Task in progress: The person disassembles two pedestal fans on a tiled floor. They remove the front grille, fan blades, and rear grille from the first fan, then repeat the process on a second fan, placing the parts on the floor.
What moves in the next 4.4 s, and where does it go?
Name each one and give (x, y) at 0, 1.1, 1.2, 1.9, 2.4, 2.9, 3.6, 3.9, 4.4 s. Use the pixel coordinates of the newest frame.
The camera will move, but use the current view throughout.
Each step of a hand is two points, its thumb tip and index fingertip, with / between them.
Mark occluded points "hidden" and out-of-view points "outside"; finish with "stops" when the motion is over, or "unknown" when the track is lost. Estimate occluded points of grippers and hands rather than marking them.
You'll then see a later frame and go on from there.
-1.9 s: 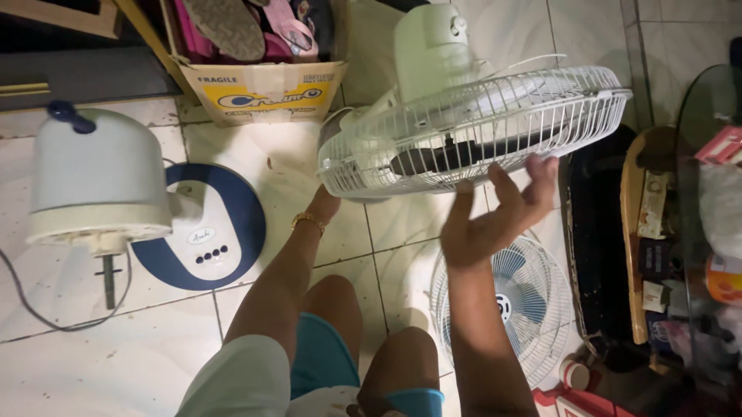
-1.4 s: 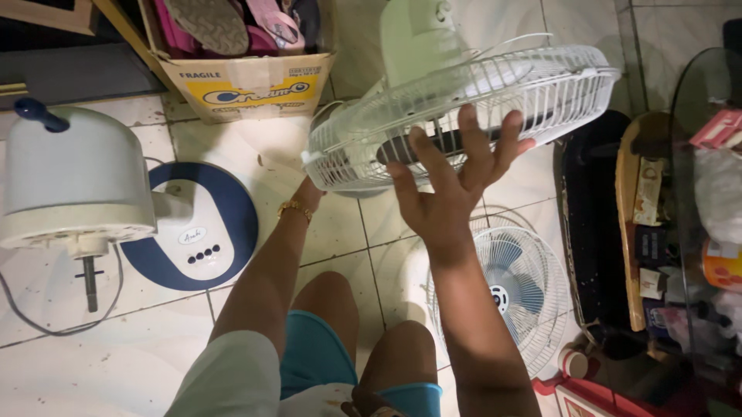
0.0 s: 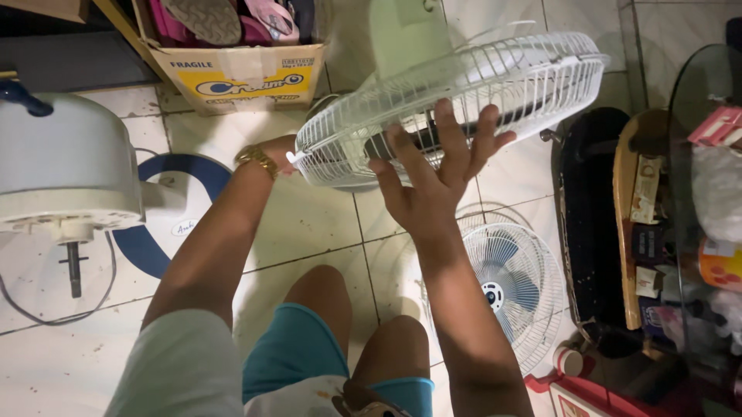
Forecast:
white front fan grille: (454, 130) (436, 126) (436, 126) (391, 110) (362, 101) (354, 105) (365, 97) (351, 92) (347, 98)
black-handled screwdriver: hidden (329, 217) (327, 207) (451, 140) (423, 148) (393, 158) (403, 159) (411, 156) (427, 151)
white pedestal fan with grey base: (408, 44) (395, 40) (395, 40) (363, 34) (358, 9) (362, 16) (382, 3) outside outside
left hand: (311, 163)/(309, 162) (322, 203)/(325, 200) (322, 199)/(325, 195) (276, 150)/(292, 144) (268, 141)/(292, 134) (257, 126)/(274, 128) (278, 138)/(314, 130) stops
right hand: (372, 159)/(388, 133) (354, 214)/(353, 206) (338, 213)/(334, 206) (439, 144)/(436, 138) (419, 144)/(415, 141) (403, 136)/(395, 135) (399, 133)/(393, 135) (397, 134)/(389, 134) (434, 127)/(428, 133)

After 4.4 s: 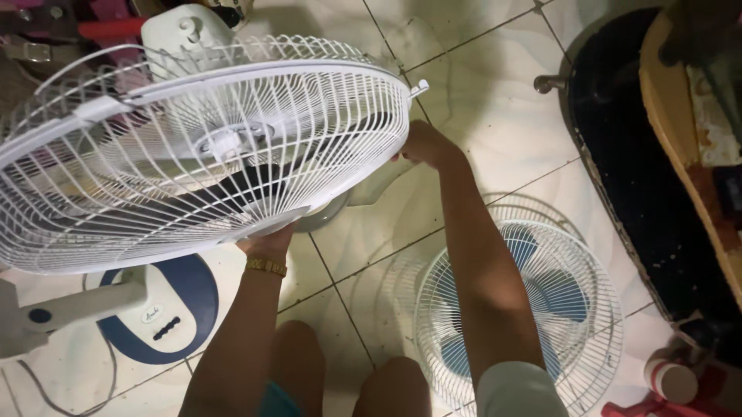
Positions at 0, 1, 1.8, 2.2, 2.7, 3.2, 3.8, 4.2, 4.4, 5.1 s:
white front fan grille: (220, 180) (227, 185) (280, 240) (323, 334) (434, 211) (425, 131) stops
black three-blade fan propeller: (253, 188) (253, 188) (253, 188) (253, 188) (253, 188) (253, 188) (253, 188) (252, 185) (259, 182) (273, 183)
white blade cap: hidden hidden (223, 228) (223, 228) (223, 228) (223, 228) (223, 228) (223, 228) (238, 234) (277, 208)
black-handled screwdriver: (397, 156) (372, 196) (400, 263) (450, 330) (494, 284) (443, 222) (369, 293) outside stops
white pedestal fan with grey base: (195, 56) (204, 53) (159, 94) stops
left hand: (223, 219)/(253, 187) (231, 212)/(253, 189) (227, 230)/(257, 205) (217, 277)/(261, 259) (284, 238)/(299, 242) (303, 245)/(317, 248) (282, 246)/(289, 245) (192, 208)/(176, 190) (185, 193)/(201, 184) (191, 197)/(206, 186)
right hand: (395, 127)/(391, 136) (380, 193)/(371, 192) (479, 176)/(446, 164) (469, 281)/(448, 269) (479, 240)/(483, 235) (443, 187)/(447, 187) (373, 273)/(389, 268) (296, 203)/(318, 185) (273, 193)/(300, 181) (301, 175)/(309, 182)

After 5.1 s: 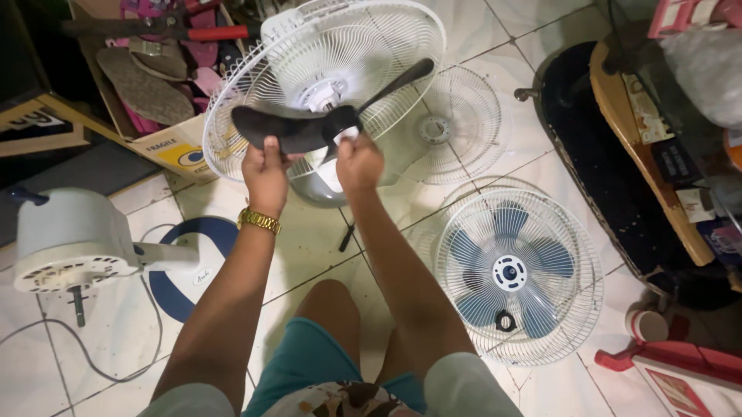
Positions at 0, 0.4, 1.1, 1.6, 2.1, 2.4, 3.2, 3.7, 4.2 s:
white blade cap: (347, 136) (346, 135) (346, 135) (367, 147) (363, 148) hidden hidden hidden hidden
left hand: (270, 140)/(279, 136) (265, 147)/(273, 145) (266, 151)/(275, 147) (267, 151)/(276, 149) (269, 145)/(278, 140) (270, 143)/(279, 139) (303, 147)/(305, 133) (324, 150)/(323, 138) (324, 157)/(325, 148)
right hand: (346, 138)/(350, 147) (359, 159)/(366, 143) (345, 160)/(372, 133) (346, 146)/(372, 136) (357, 152)/(369, 138) (350, 138)/(358, 116) (348, 143)/(350, 123) (345, 139)/(351, 119) (350, 144)/(347, 137)

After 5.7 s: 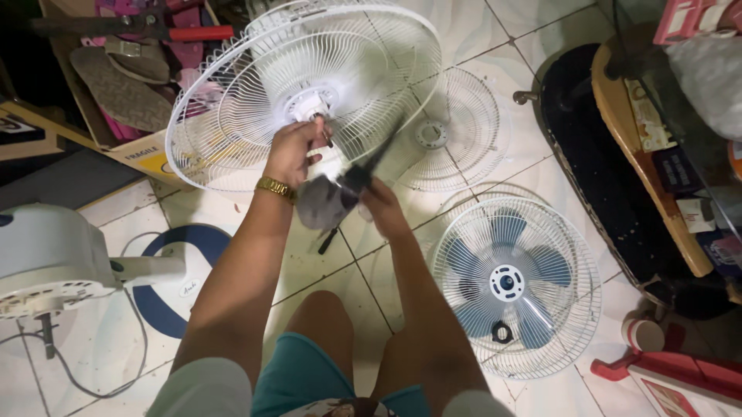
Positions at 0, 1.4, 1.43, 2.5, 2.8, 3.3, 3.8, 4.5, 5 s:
black three-blade fan propeller: (354, 180) (419, 161) (422, 160) (427, 134) stops
white blade cap: hidden (473, 246) (475, 245) (423, 221) (418, 217) (396, 220) (450, 181) (442, 152) (442, 152)
white rear fan grille: (305, 100) (305, 100) (305, 100) (305, 100) (305, 100) (305, 100) (305, 100) (305, 100) (328, 113)
white grille lock nut: (308, 108) (308, 108) (308, 108) (308, 108) (308, 108) (308, 108) (308, 108) (327, 125) (325, 119)
white pedestal fan with grey base: (282, 54) (282, 54) (282, 54) (282, 54) (282, 54) (282, 54) (282, 54) (288, 78) (270, 82)
left hand: (321, 119)/(326, 130) (395, 218)/(400, 203) (398, 215)/(402, 202) (421, 225)/(424, 207) (405, 224)/(415, 205) (387, 225)/(393, 206) (366, 229)/(366, 224) (270, 214)/(230, 220) (239, 202)/(220, 171)
right hand: (360, 191)/(359, 173) (500, 244)/(473, 221) (501, 244)/(473, 221) (489, 229)/(450, 205) (477, 229)/(438, 204) (401, 227)/(402, 211) (440, 187)/(441, 178) (328, 117)/(346, 109) (325, 119)/(354, 100)

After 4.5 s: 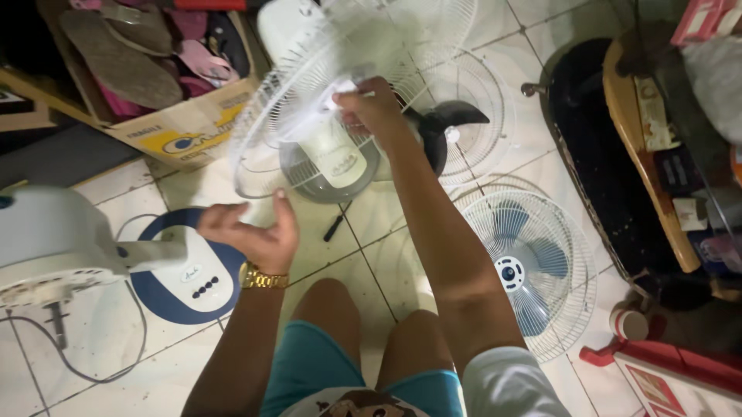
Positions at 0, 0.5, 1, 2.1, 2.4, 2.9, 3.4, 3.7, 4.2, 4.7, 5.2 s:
white rear fan grille: (354, 87) (345, 88) (342, 90) (345, 83) (344, 81) (344, 82) (346, 82) (345, 89) (349, 84) (350, 78) (347, 73)
white grille lock nut: (344, 100) (339, 94) (337, 93) (341, 91) (336, 86) (340, 89) (329, 95) (339, 94) (348, 88) (346, 88) (336, 87)
white pedestal fan with grey base: (304, 49) (290, 50) (291, 46) (296, 42) (290, 37) (296, 38) stops
left hand: (279, 191)/(239, 196) (245, 179)/(227, 145) (240, 177)/(218, 142) (241, 171)/(230, 133) (249, 172)/(235, 134) (242, 172)/(233, 133) (241, 170)/(235, 134) (244, 170)/(233, 133) (245, 170)/(233, 134) stops
right hand: (338, 94)/(354, 88) (333, 97)/(362, 80) (331, 99)/(358, 72) (338, 99)/(368, 71) (346, 91)/(362, 66) (345, 82)/(345, 88) (337, 128)/(346, 122) (406, 56)/(375, 76) (424, 65)/(399, 76) (377, 84)/(366, 104) (337, 89)/(356, 84)

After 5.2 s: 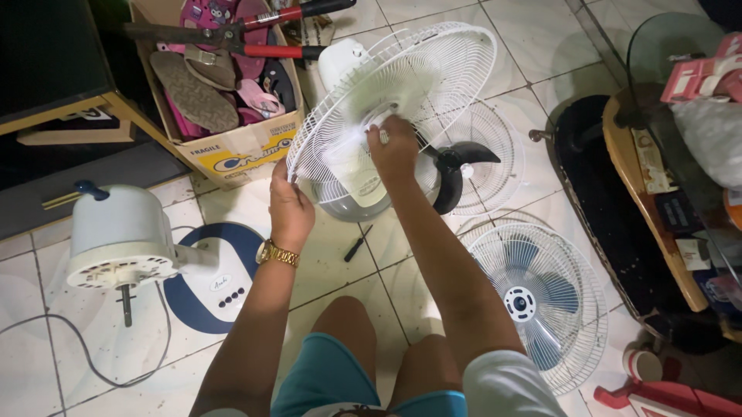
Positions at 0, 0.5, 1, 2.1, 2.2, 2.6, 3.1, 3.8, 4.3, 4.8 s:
white rear fan grille: (390, 111) (391, 116) (392, 118) (388, 125) stops
left hand: (293, 189)/(286, 158) (293, 192)/(283, 160) (300, 185)/(289, 160) (293, 194)/(291, 172) (295, 193)/(290, 172) (298, 198)/(294, 178) (301, 200)/(295, 180) (302, 202)/(296, 183) stops
right hand: (371, 128)/(388, 124) (389, 145)/(386, 135) (388, 122)/(386, 119) (435, 110)/(413, 117) (416, 117)/(399, 130) (379, 132)/(391, 125) (390, 117)/(380, 132) (378, 131)/(381, 132) (397, 126)/(397, 136) (382, 138)/(399, 120)

